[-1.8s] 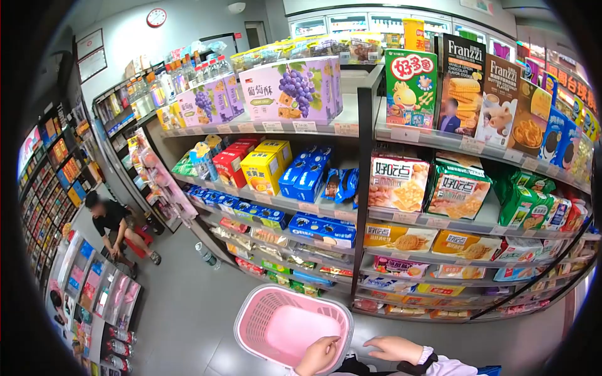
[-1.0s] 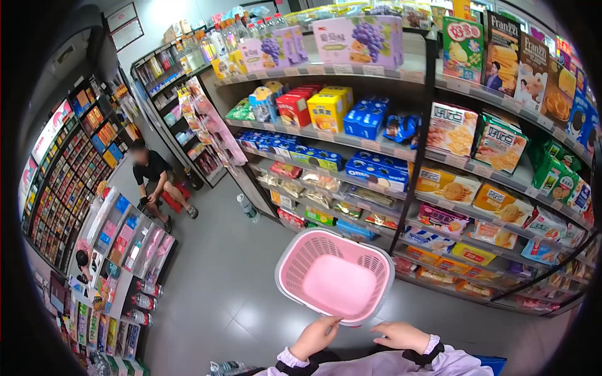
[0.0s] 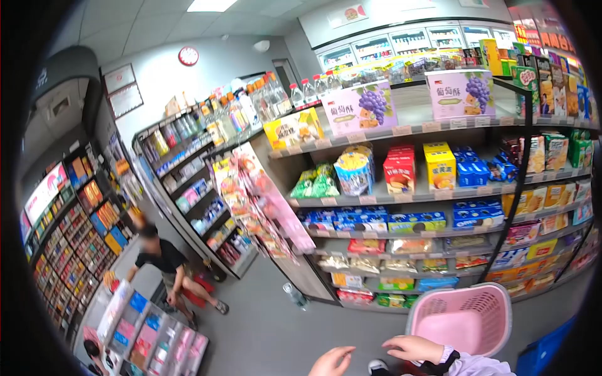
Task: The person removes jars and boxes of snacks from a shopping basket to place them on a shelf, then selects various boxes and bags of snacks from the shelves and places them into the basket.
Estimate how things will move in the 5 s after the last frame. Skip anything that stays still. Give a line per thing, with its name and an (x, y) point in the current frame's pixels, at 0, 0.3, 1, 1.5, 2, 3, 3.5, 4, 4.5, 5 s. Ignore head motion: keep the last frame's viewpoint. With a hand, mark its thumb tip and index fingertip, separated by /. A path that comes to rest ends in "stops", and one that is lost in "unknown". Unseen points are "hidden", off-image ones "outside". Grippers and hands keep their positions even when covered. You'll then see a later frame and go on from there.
bunch of green snack bags: (316, 183) (316, 183) (311, 179) (310, 179) (302, 174) (307, 178) (331, 241) (438, 326) (435, 340) (437, 327)
left hand: (349, 357)/(352, 348) (318, 309)/(322, 303) (305, 186)/(295, 175) (300, 184)/(298, 174) (290, 189)/(290, 175) (295, 186)/(293, 176) (314, 257)/(312, 233) (430, 325)/(433, 313) (437, 339)/(431, 337) (412, 303)/(418, 301)
right hand: (389, 353)/(383, 346) (367, 301)/(365, 291) (314, 183)/(331, 172) (306, 182)/(321, 170) (296, 186)/(312, 171) (303, 169)/(305, 173) (321, 253)/(341, 242) (441, 323)/(444, 323) (437, 339)/(440, 337) (428, 327)/(432, 325)

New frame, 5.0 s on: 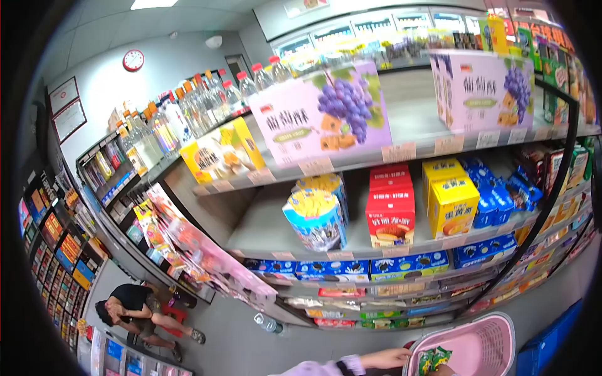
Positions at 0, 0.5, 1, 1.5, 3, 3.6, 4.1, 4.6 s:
pair of blue snack cups with yellow lids: (316, 215) (316, 215) (314, 214) (294, 217) (470, 363) (475, 349) (475, 344) (476, 341)
left hand: (407, 361)/(413, 354) (264, 236)/(270, 224) (285, 207)/(304, 199) (255, 227)/(278, 215) (465, 357)/(464, 347) (469, 349)/(469, 335) (472, 341)/(469, 333) (469, 343)/(460, 342)
right hand: (425, 371)/(429, 366) (320, 293)/(352, 250) (316, 215)/(345, 199) (291, 236)/(329, 207) (482, 364)/(480, 359) (491, 356)/(484, 350) (489, 349)/(483, 346) (481, 352)/(476, 352)

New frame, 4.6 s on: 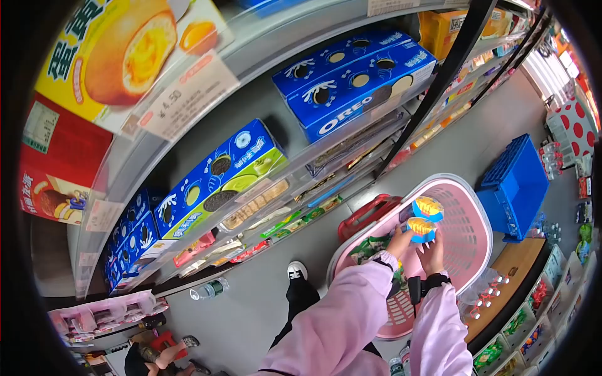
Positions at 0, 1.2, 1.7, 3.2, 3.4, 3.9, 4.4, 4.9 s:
blue snack cup with yellow lid: hidden (38, 192) (31, 218) (445, 224) (443, 213) (445, 206) stops
right hand: (439, 231)/(430, 228) (34, 200)/(40, 149) unknown

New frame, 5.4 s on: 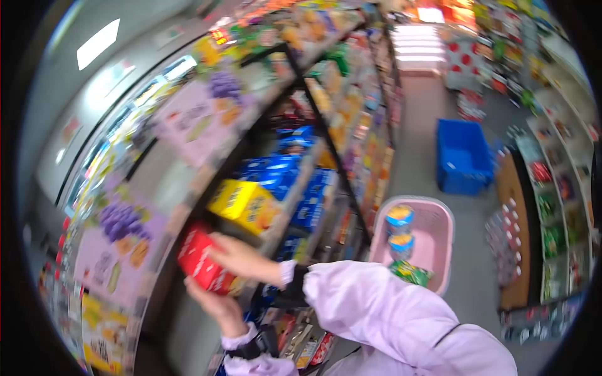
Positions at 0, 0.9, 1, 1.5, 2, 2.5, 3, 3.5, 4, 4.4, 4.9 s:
pair of red chocolate pie boxes: (207, 261) (389, 243) (409, 247) (427, 248) (426, 241) (427, 242) (426, 250) (418, 241) (424, 244) stops
red chocolate pie box: (202, 241) (202, 241) (202, 241) (202, 241) (202, 241) (202, 241) (202, 241) (202, 241) (202, 241) (201, 248) (189, 253)
left hand: (186, 279)/(196, 261) (379, 246)/(373, 235) (397, 243)/(395, 237) (417, 236)/(419, 235) (418, 238)/(415, 236) (423, 248)/(414, 250) (426, 254)/(423, 247) (419, 263)/(419, 257) (300, 302)/(297, 286) (189, 266)/(175, 255) (196, 265)/(184, 249)
right hand: (207, 250)/(210, 238) (410, 243)/(407, 235) (425, 243)/(422, 238) (436, 236)/(430, 241) (429, 230)/(426, 237) (428, 242)/(430, 230) (427, 244)/(423, 236) (421, 252)/(416, 243) (338, 298)/(325, 284) (203, 250)/(191, 225) (205, 266)/(198, 244)

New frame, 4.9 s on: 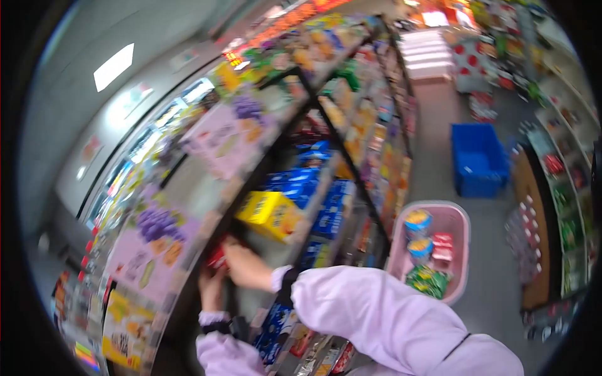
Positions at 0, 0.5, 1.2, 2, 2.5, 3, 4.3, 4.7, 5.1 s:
red chocolate pie box: (218, 257) (235, 293) (433, 255) (445, 237) stops
pair of yellow custard pie boxes: (270, 214) (270, 214) (270, 214) (270, 214) (270, 214) (266, 214) (319, 235) (412, 268) (415, 274)
left hand: (225, 267)/(213, 253) (246, 311)/(217, 306) (431, 247)/(425, 248) (435, 258)/(433, 255) (313, 265)/(304, 252) (279, 221)/(249, 218) (323, 266)/(312, 252) (411, 264)/(412, 263) (413, 269)/(416, 272)
right hand: (233, 266)/(227, 246) (280, 311)/(268, 276) (443, 258)/(445, 247) (451, 249)/(453, 233) (364, 249)/(354, 231) (252, 195)/(261, 190) (336, 249)/(341, 205) (418, 251)/(422, 244) (418, 257)/(420, 259)

